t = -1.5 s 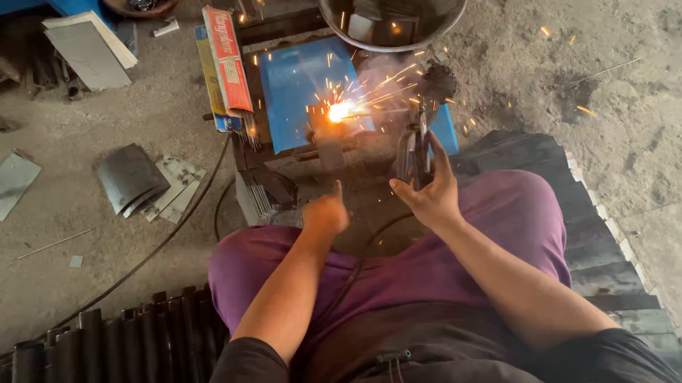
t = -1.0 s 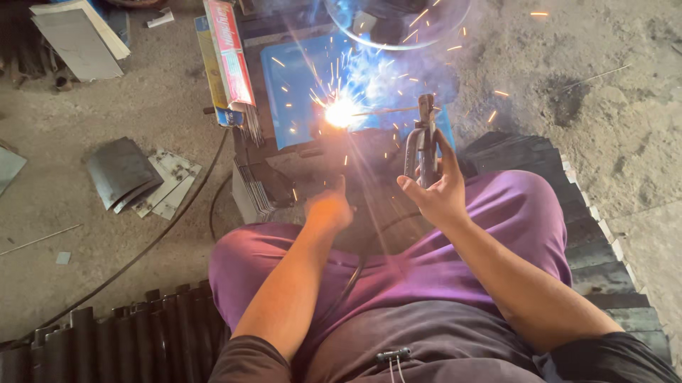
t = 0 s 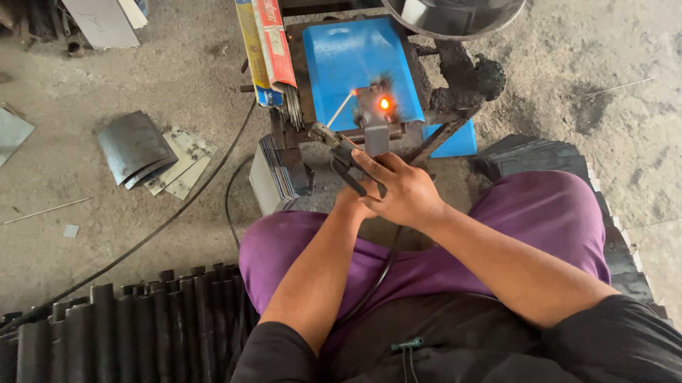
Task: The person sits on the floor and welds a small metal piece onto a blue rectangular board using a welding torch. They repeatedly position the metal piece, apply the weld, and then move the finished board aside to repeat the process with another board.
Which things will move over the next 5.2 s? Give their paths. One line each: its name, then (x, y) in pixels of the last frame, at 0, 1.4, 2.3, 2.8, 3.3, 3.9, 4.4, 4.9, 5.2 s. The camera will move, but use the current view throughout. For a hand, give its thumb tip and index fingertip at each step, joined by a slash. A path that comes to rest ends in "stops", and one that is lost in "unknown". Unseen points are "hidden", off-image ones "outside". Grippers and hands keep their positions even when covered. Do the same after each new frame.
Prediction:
welding torch (electrode holder with cable): (350, 160) (362, 154) (357, 154) (444, 112) (366, 148) (367, 150) (361, 148) (390, 141) (391, 133)
left hand: (391, 193)/(391, 161) (389, 199)/(375, 159) (387, 204)/(377, 160) (389, 204)/(374, 159) (386, 201)/(378, 171) (388, 201)/(379, 180) (392, 200)/(383, 188) (387, 196)/(382, 165) (395, 202)/(375, 156)
right hand: (366, 199)/(357, 151) (378, 193)/(372, 145) (377, 195)/(369, 147) (414, 141)/(449, 105) (377, 192)/(384, 134) (372, 199)/(387, 149) (372, 199)/(381, 135) (381, 183)/(412, 119) (381, 184)/(412, 120)

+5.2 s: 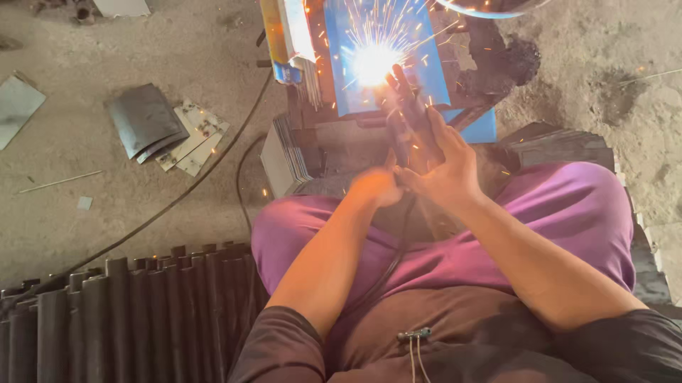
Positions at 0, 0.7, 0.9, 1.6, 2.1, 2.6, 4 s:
welding torch (electrode holder with cable): (411, 119) (422, 119) (421, 118) (427, 116) (430, 122) (426, 123) (424, 127)
right hand: (399, 173)/(434, 107) (404, 170)/(444, 106) (402, 169)/(440, 106) (410, 165)/(448, 104) (414, 173)/(450, 107) (411, 179)/(425, 120) (410, 174)/(443, 109)

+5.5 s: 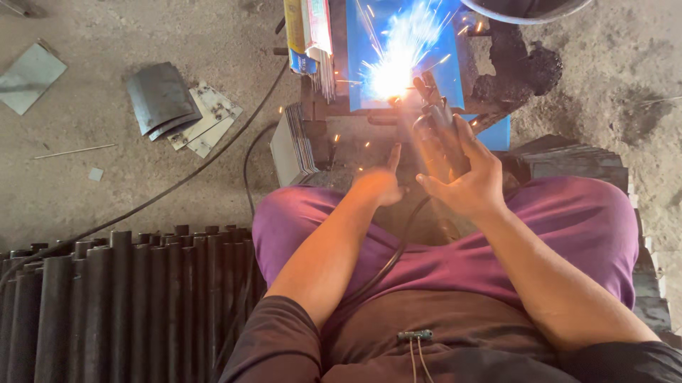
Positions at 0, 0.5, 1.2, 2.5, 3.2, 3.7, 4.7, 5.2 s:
blue rectangular metal board: (404, 53) (404, 53) (393, 73) (411, 79) (411, 72) (409, 71) (415, 70) (417, 69)
small bent metal bracket: (406, 115) (393, 119) (339, 131) (320, 123) (324, 114) stops
welding torch (electrode holder with cable): (439, 132) (553, 76) (536, 80) (483, 88) (492, 79) (483, 82) (490, 82) (484, 84)
left hand: (407, 192)/(394, 140) (377, 148)/(384, 158) (315, 154)/(337, 166) (307, 148)/(312, 147) (311, 141)/(313, 140) (309, 139)/(310, 138) (313, 140)/(317, 138) (316, 135)/(317, 134)
right hand: (421, 178)/(459, 114) (547, 109)/(554, 64) (521, 111)/(537, 73) (472, 116)/(483, 83) (482, 105)/(490, 73) (471, 107)/(487, 74) (473, 111)/(490, 71) (468, 113)/(486, 72)

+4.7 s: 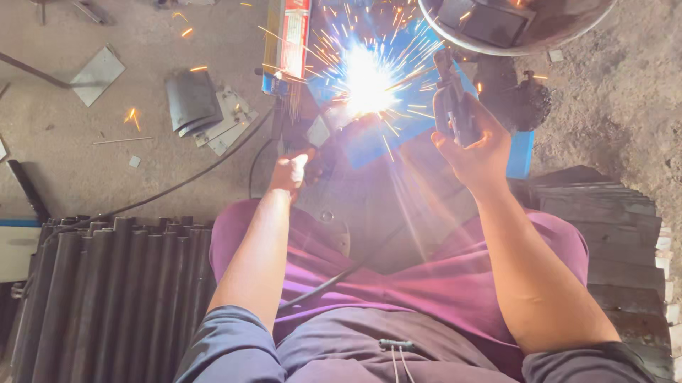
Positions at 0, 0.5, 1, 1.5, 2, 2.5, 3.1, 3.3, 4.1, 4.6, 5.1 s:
blue rectangular metal board: (384, 94) (384, 92) (383, 91) (383, 91) (382, 90) (385, 88) (388, 90) (384, 94) (494, 103) (604, 165) (605, 162)
small bent metal bracket: (323, 128) (322, 127) (320, 126) (319, 127) (319, 125) (322, 122) (325, 121) (322, 125) (477, 43) (547, 82) (572, 145)
welding torch (electrode holder with cable): (453, 106) (451, 108) (451, 108) (448, 109) (447, 107) (621, 187) hidden hidden hidden hidden hidden
left hand: (309, 154)/(315, 152) (310, 150)/(315, 149) (306, 152)/(310, 149) (307, 150)/(311, 147) (309, 152)/(311, 146) (308, 148)/(312, 146) (310, 137)/(318, 140) (309, 137)/(316, 149) (440, 15)/(442, 42) (429, 19)/(447, 61) (347, 164)/(350, 167)
right hand: (436, 135)/(454, 95) (433, 137)/(455, 95) (436, 136)/(449, 96) (431, 139)/(453, 97) (429, 130)/(446, 101) (653, 182)/(617, 176) (570, 270)/(551, 271) (566, 258)/(554, 262) (590, 147)/(528, 156) outside (629, 166)/(605, 180)

